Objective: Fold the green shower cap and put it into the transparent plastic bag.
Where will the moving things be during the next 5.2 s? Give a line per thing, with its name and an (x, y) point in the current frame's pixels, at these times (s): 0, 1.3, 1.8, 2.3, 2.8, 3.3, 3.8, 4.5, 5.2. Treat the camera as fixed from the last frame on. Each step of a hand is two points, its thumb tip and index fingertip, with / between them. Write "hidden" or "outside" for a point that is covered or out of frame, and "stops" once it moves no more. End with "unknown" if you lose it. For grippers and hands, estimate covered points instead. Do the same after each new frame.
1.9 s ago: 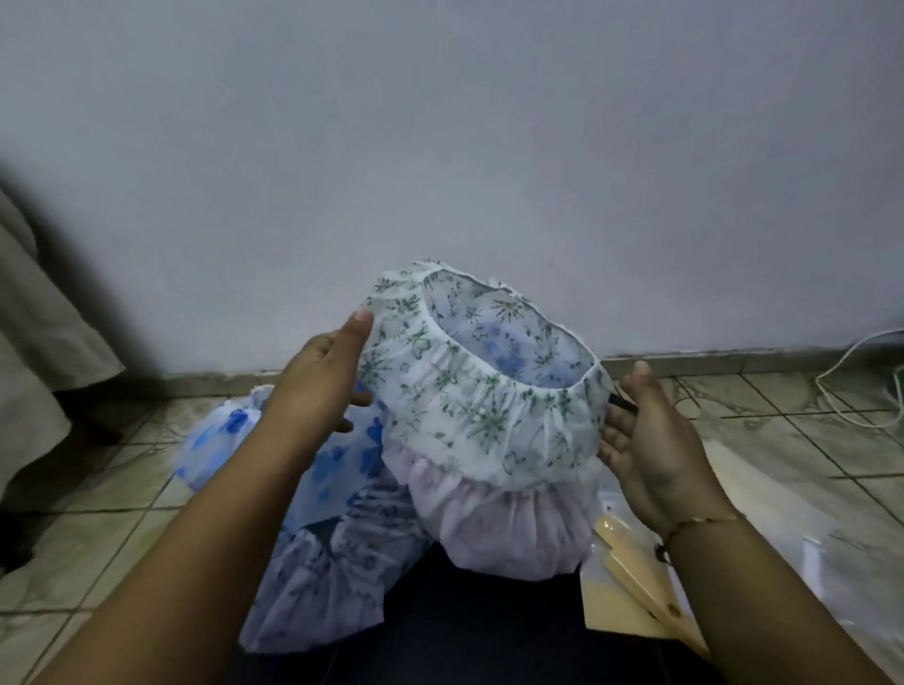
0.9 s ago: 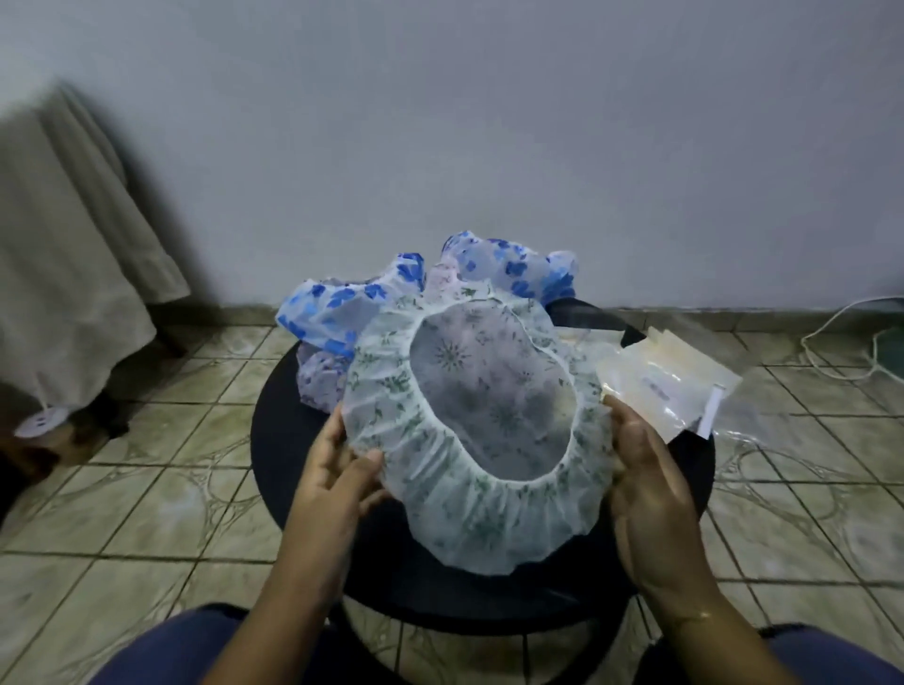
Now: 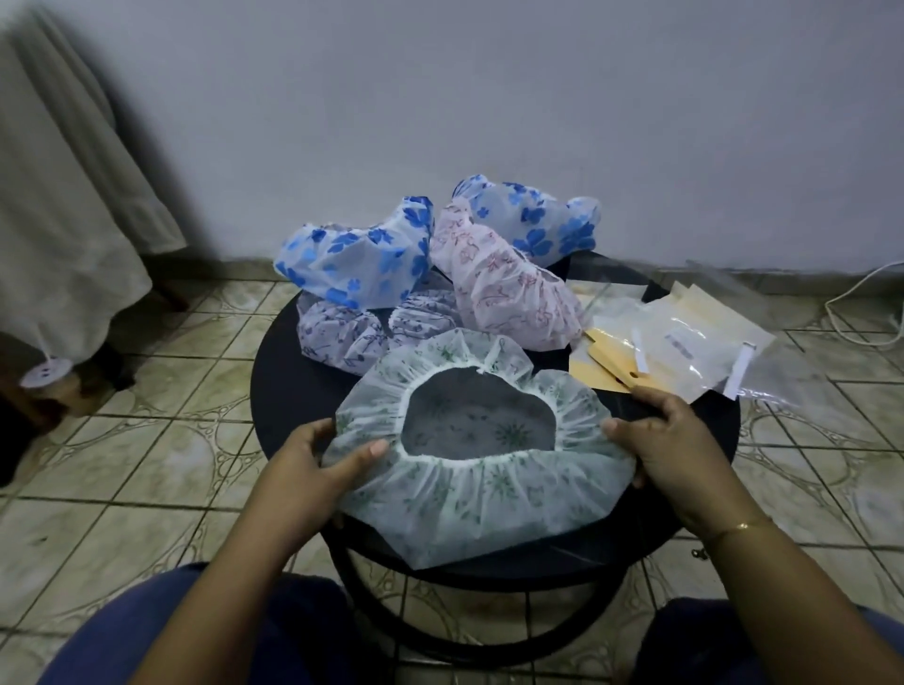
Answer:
green floral shower cap: (477, 445) (482, 477) (497, 487) (501, 503) (528, 519) (533, 523) (504, 507) (492, 495) (502, 492)
left hand: (395, 439)/(355, 420) (518, 493)/(478, 393) (510, 422)/(504, 368) (514, 425)/(490, 388) (515, 427)/(508, 412) (489, 429)/(450, 380) (511, 443)/(480, 382) (532, 584)/(516, 426) (556, 536)/(529, 424)
right hand: (600, 417)/(627, 388) (504, 452)/(518, 387) (508, 421)/(525, 371) (522, 422)/(519, 399) (519, 427)/(523, 382) (511, 433)/(516, 386) (569, 417)/(558, 376) (586, 407)/(608, 379) (577, 452)/(552, 429)

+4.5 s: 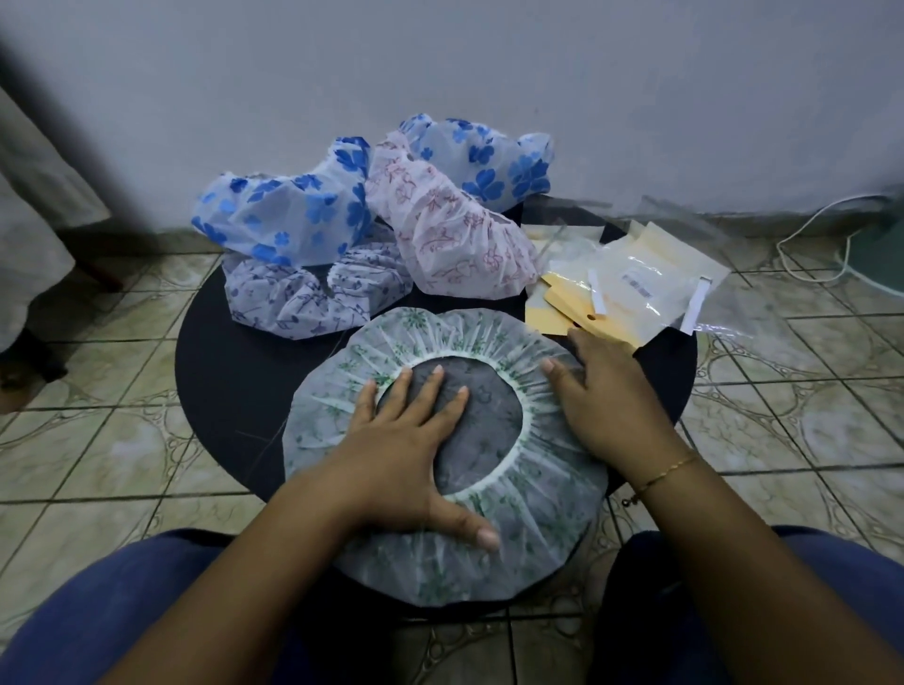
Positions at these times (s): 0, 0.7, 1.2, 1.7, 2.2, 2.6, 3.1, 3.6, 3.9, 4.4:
green floral shower cap: (446, 452) (455, 448) (465, 435) (488, 451) (480, 450) (481, 453) (481, 451) (477, 453) (456, 414) (450, 401)
left hand: (488, 539)/(469, 379) (511, 487)/(483, 376) (509, 414)/(513, 390) (478, 445)/(482, 358) (442, 410)/(458, 340) (408, 451)/(419, 359) (425, 450)/(416, 334) (450, 385)/(459, 388) (444, 400)/(458, 356) (404, 349)/(433, 312)
right hand: (541, 352)/(564, 323) (530, 399)/(504, 378) (512, 376)/(486, 328) (453, 409)/(435, 350) (436, 388)/(424, 337) (438, 431)/(428, 364) (422, 425)/(420, 360) (439, 411)/(438, 353) (474, 386)/(467, 352) (470, 419)/(494, 417)

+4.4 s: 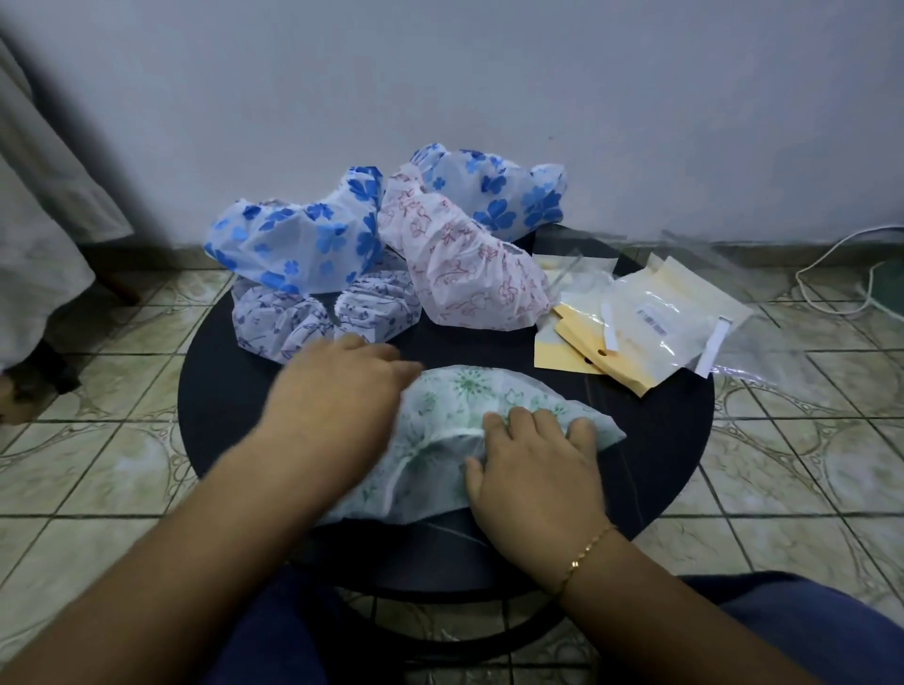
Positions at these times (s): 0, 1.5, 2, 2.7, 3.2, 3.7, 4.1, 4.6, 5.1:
green floral shower cap: (452, 441) (443, 436) (442, 436) (448, 434) (432, 440) (435, 439) (435, 438) stops
left hand: (406, 386)/(438, 348) (495, 425)/(495, 374) (500, 432)/(495, 375) (420, 412)/(412, 353) (321, 440)/(305, 445) (303, 469)/(292, 430) (303, 392)/(289, 371) (422, 445)/(431, 392) (392, 440)/(423, 402)
right hand: (473, 461)/(498, 457) (567, 435)/(594, 470) (586, 406)/(573, 374) (429, 433)/(431, 375) (425, 454)/(423, 381) (422, 453)/(419, 384) (422, 454)/(419, 384) (432, 443)/(430, 377) (461, 436)/(446, 399)

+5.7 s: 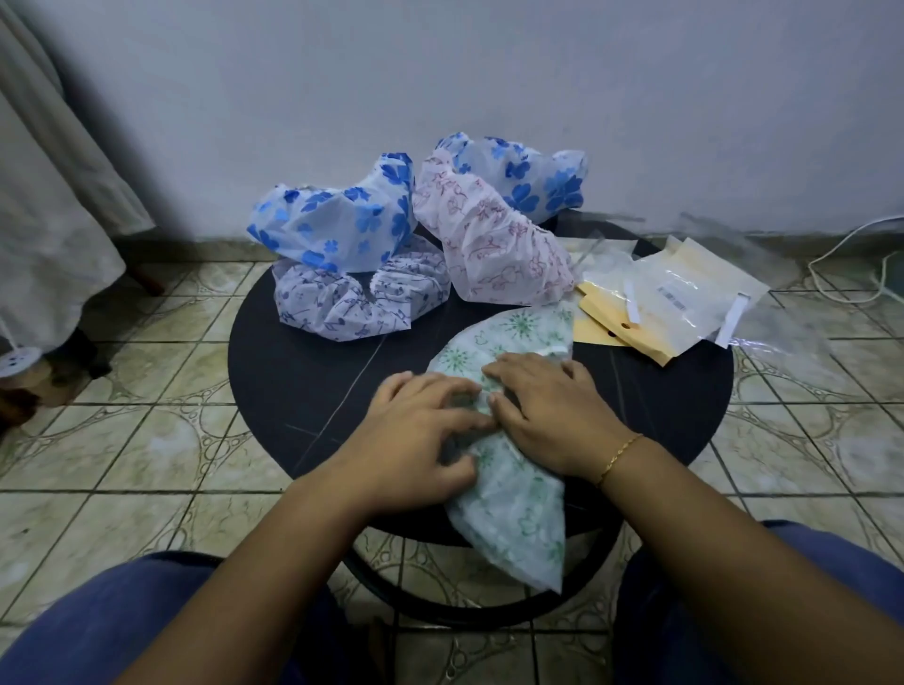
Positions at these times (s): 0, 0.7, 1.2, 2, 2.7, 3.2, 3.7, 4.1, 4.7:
green floral shower cap: (506, 431) (501, 429) (493, 422) (492, 409) (493, 401) (497, 386) (492, 385) (496, 383) (487, 383)
left hand: (475, 459)/(505, 417) (481, 455)/(502, 399) (492, 482)/(496, 493) (509, 467)/(512, 450) (539, 486)/(532, 467) (500, 442)/(485, 444) (477, 400)/(458, 430) (487, 409)/(493, 383) (500, 451)/(511, 405)
right hand: (488, 387)/(478, 360) (576, 505)/(535, 485) (553, 508)/(539, 503) (556, 450)/(566, 417) (548, 512)/(544, 463) (562, 431)/(546, 421) (547, 402)/(543, 384) (547, 411)/(532, 404) (543, 455)/(526, 423)

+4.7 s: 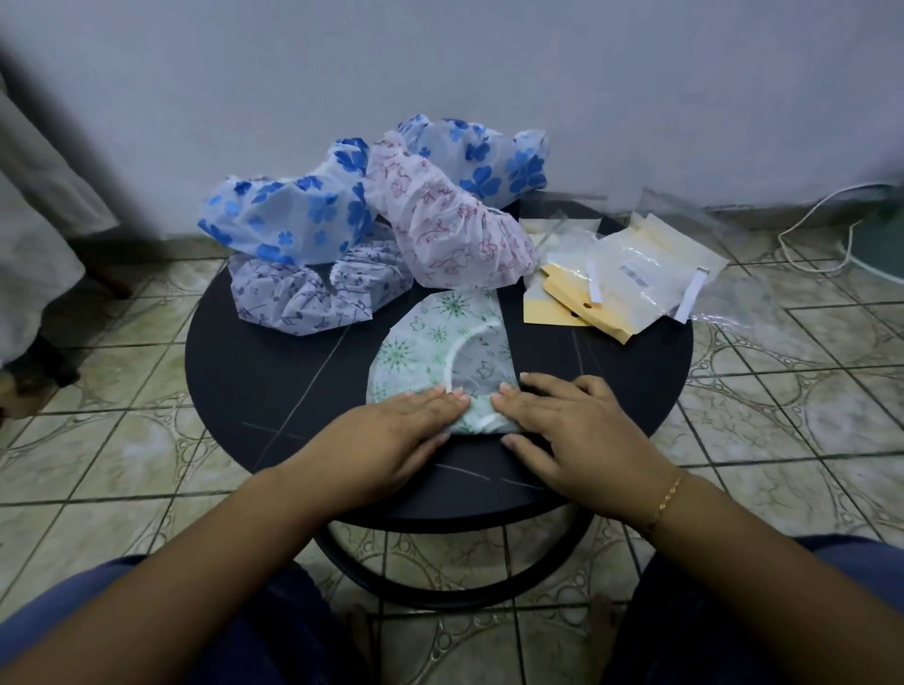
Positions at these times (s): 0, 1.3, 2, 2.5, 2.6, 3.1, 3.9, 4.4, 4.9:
green floral shower cap: (445, 370) (444, 354) (436, 369) (431, 367) (431, 360) (425, 360) (440, 353) stops
left hand: (457, 437)/(472, 390) (413, 356)/(397, 369) (400, 384)/(429, 341) (399, 373)/(418, 387) (410, 386)/(415, 391) (406, 347)/(369, 359) (423, 340)/(437, 315) (455, 387)/(446, 345) (444, 351)/(437, 352)
right hand: (502, 438)/(488, 408) (489, 355)/(491, 333) (486, 399)/(448, 361) (489, 392)/(460, 375) (486, 377)/(461, 362) (474, 356)/(476, 345) (479, 339)/(472, 320) (475, 377)/(464, 329) (477, 346)/(478, 339)

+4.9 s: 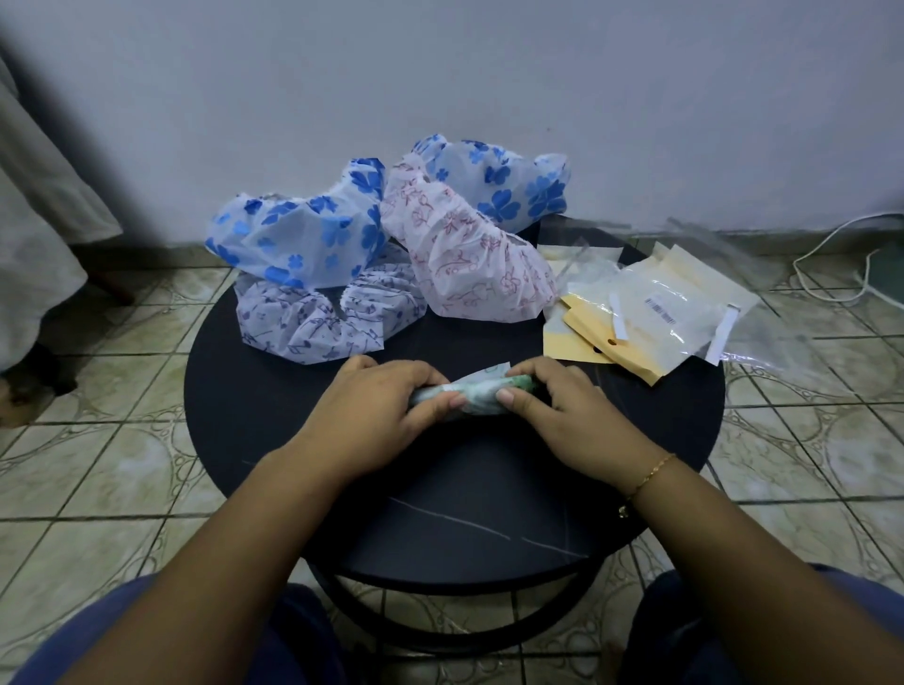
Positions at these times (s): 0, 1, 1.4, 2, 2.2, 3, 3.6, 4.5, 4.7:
green floral shower cap: (463, 394) (454, 387) (455, 390) (470, 412) (476, 417) (556, 397) (664, 338) (660, 329) (673, 322)
transparent plastic bag: (662, 316) (662, 316) (662, 316) (662, 316) (662, 316) (662, 316) (662, 316) (671, 311) (646, 308)
left hand: (464, 394)/(453, 389) (481, 418)/(485, 367) (478, 417)/(481, 355) (472, 400)/(474, 353) (482, 427)/(472, 361) (564, 401)/(560, 379) (602, 329)/(600, 299) (581, 257)/(584, 278) (577, 278)/(580, 268)
right hand: (497, 387)/(497, 376) (498, 409)/(482, 346) (488, 407)/(480, 354) (489, 402)/(483, 390) (488, 415)/(486, 379) (547, 413)/(539, 404) (663, 359)/(652, 352) (660, 350)/(653, 346) (668, 350)/(657, 338)

